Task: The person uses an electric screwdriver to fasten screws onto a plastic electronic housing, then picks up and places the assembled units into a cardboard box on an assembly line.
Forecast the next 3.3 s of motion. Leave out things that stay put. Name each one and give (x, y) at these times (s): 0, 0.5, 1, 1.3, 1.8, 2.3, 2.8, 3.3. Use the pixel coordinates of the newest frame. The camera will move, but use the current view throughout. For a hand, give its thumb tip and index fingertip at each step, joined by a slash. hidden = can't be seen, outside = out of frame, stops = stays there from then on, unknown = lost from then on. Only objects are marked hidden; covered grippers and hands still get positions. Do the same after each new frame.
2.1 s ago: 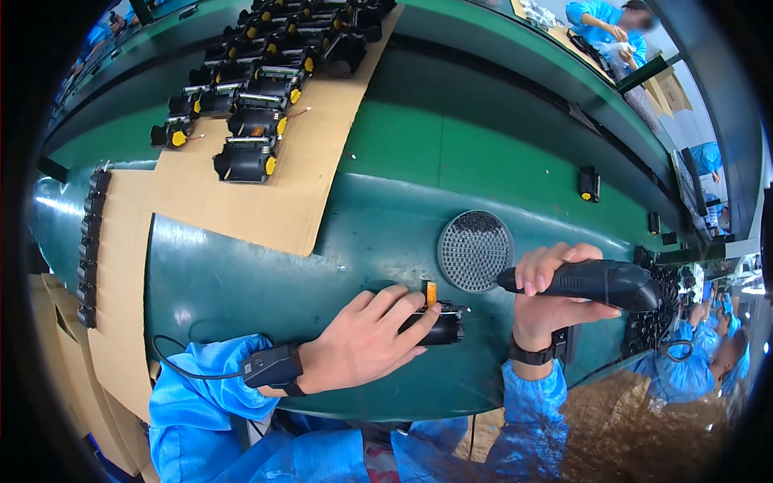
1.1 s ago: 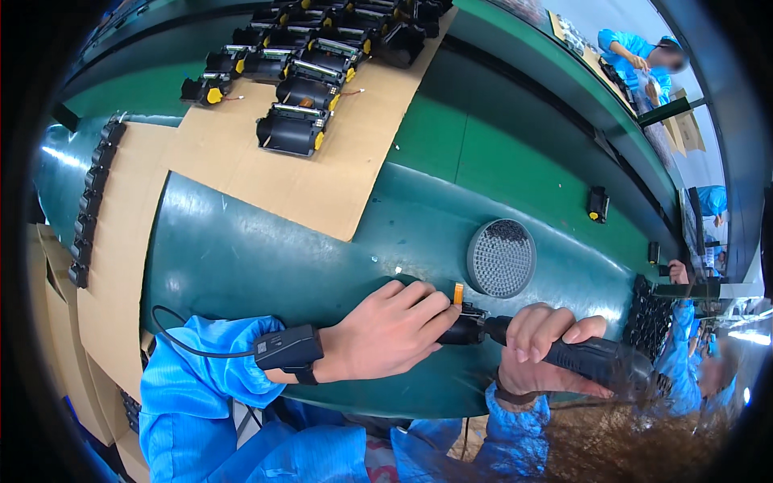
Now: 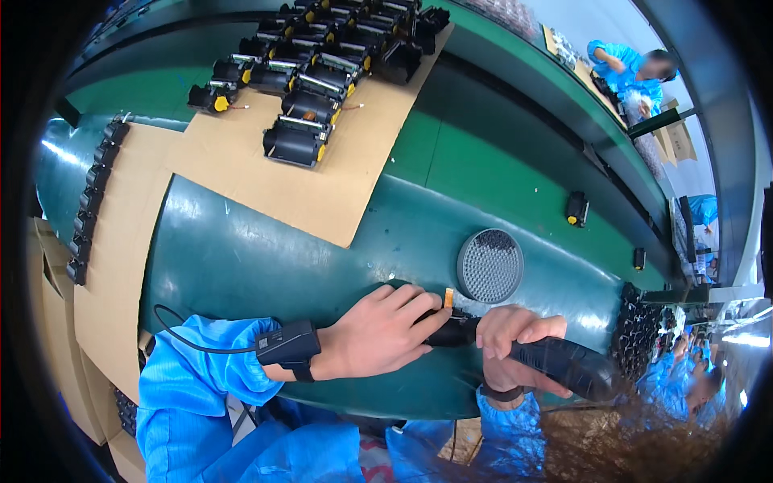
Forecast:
black electric screwdriver: (553, 359) (588, 309) (585, 307) (602, 321) (541, 355) (538, 359) (532, 359) (569, 338)
right hand: (570, 405)/(529, 334) (620, 339)/(590, 283) (613, 337)/(579, 281) (631, 356)/(605, 295) (580, 399)/(535, 331) (568, 408)/(523, 337) (555, 410)/(507, 330) (604, 375)/(556, 313)

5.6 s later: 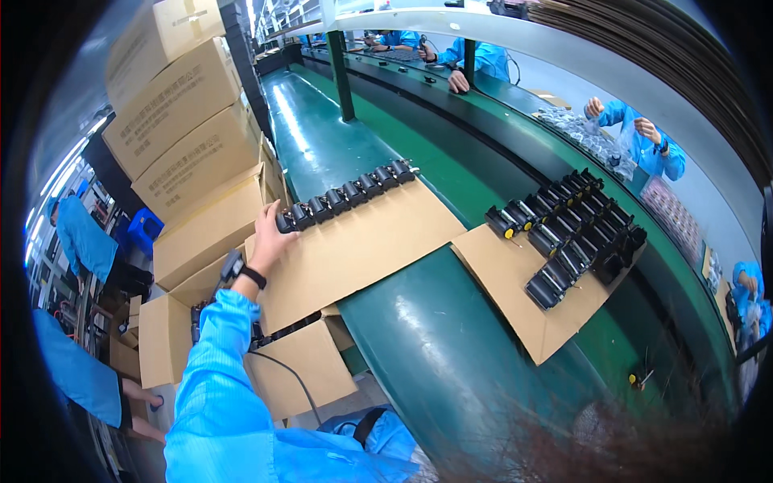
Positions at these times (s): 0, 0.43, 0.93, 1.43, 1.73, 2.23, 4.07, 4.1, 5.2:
black electric screwdriver: hidden hidden hidden hidden hidden hidden outside outside (641, 468)
black plastic electronic housing: (640, 376) (640, 376) (640, 376) (640, 376) (640, 376) (640, 376) (568, 454) (567, 453) (560, 445)
flat cardboard sheet: (356, 248) (355, 240) (358, 235) (361, 233) (366, 227) (368, 225) (372, 232) stops
left hand: (295, 233)/(282, 200) (386, 273)/(390, 244) (385, 257)/(392, 240) (396, 265)/(398, 237) (398, 262)/(403, 234) (405, 257)/(406, 229) (534, 462)/(565, 438) (533, 464)/(563, 441) (522, 460)/(558, 439)

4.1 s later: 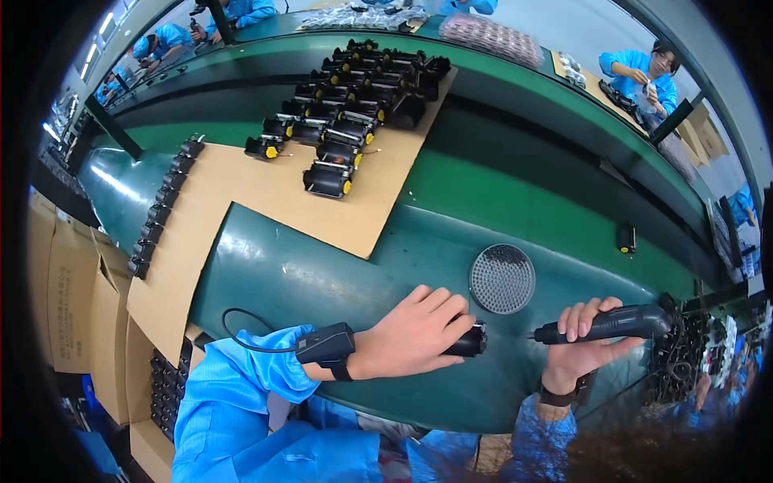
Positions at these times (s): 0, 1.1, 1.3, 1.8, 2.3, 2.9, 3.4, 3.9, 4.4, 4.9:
black electric screwdriver: (610, 325) (596, 306) (592, 310) (585, 310) (579, 345) (539, 345) (532, 344) (527, 353) (596, 315) (592, 313)
black plastic electronic housing: (463, 339) (455, 329) (456, 329) (452, 326) stops
left hand: (457, 356)/(470, 317) (445, 357)/(466, 317) (438, 357)/(464, 316) (434, 354)/(453, 321) stops
right hand: (643, 337)/(606, 304) (632, 335)/(584, 279) (624, 341)/(576, 286) (615, 340)/(566, 291) (629, 381)/(578, 324) (571, 388)/(526, 326) (560, 397)/(514, 326) (544, 405)/(500, 329) (630, 346)/(591, 291) (623, 343)/(580, 292)

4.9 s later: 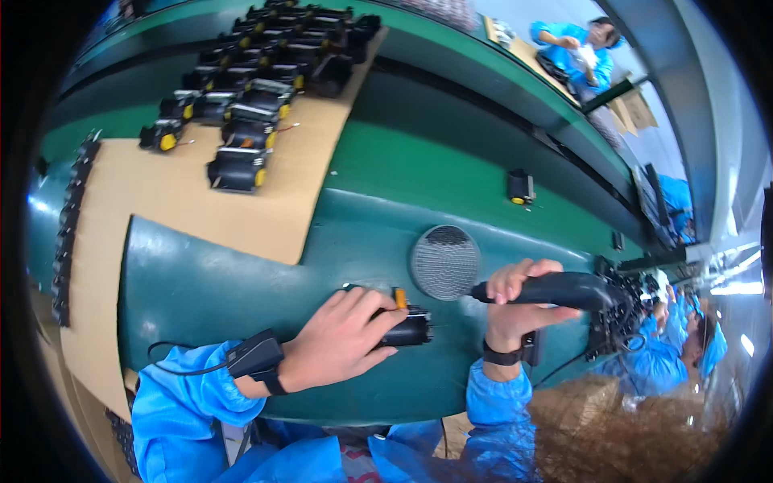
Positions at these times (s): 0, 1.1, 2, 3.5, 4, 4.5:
black electric screwdriver: (550, 290) (510, 351) (492, 340) hidden hidden hidden
black plastic electronic housing: (405, 326) (395, 327) (394, 328) (311, 329) (63, 349) (69, 334)
left hand: (387, 351)/(400, 314) (389, 347)/(393, 302) (389, 347)/(393, 302) (296, 350)/(330, 329) unknown
right hand: (585, 317)/(535, 269) (556, 388)/(497, 332) (542, 375)/(477, 315) (581, 315)/(551, 271) (592, 302)/(557, 268) (583, 296)/(548, 258)

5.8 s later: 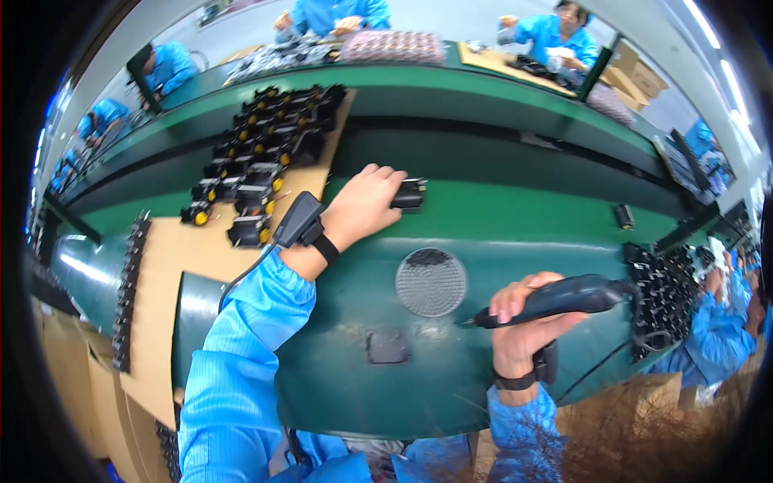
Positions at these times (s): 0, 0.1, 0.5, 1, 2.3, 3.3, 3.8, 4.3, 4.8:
black electric screwdriver: (553, 302) (559, 304) (547, 304) (537, 289) (508, 338) (464, 347) (467, 343) (543, 284) (534, 287)
black plastic electronic housing: (405, 193) (407, 222) (389, 347) (390, 345) (385, 344) stops
left hand: (393, 207)/(401, 174) (399, 239)/(405, 197) (380, 370)/(397, 328) (379, 370)/(392, 333) stops
right hand: (593, 319)/(534, 279) (603, 320)/(546, 281) (594, 322)/(534, 284) (577, 319)/(517, 262) (571, 373)/(498, 318) (503, 384)/(437, 323) (506, 388)/(434, 327) (592, 300)/(539, 258) (575, 306)/(521, 267)

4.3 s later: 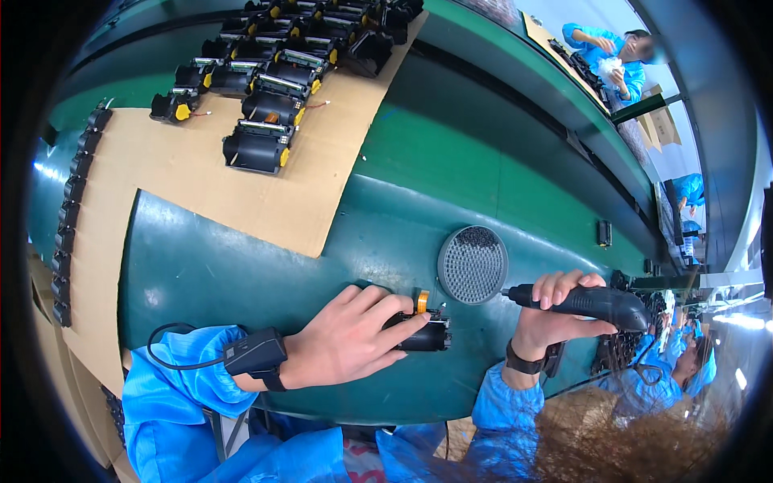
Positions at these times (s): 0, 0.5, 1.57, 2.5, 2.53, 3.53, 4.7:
black electric screwdriver: (582, 302) (577, 304) (514, 365) (576, 346) (582, 341) hidden hidden
black plastic electronic housing: (422, 332) (419, 336) (403, 335) (405, 347) (405, 353) (146, 369) hidden
left hand: (395, 353)/(420, 317) (397, 355)/(421, 314) (401, 353)/(414, 305) (401, 349)/(415, 304) (400, 351)/(416, 307) (213, 321)/(207, 285) (113, 283)/(80, 250)
right hand: (618, 331)/(587, 278) (608, 334)/(570, 280) (552, 418)/(507, 347) (615, 384)/(581, 329) (617, 376)/(585, 322) (586, 379)/(564, 307) (599, 361)/(582, 300)

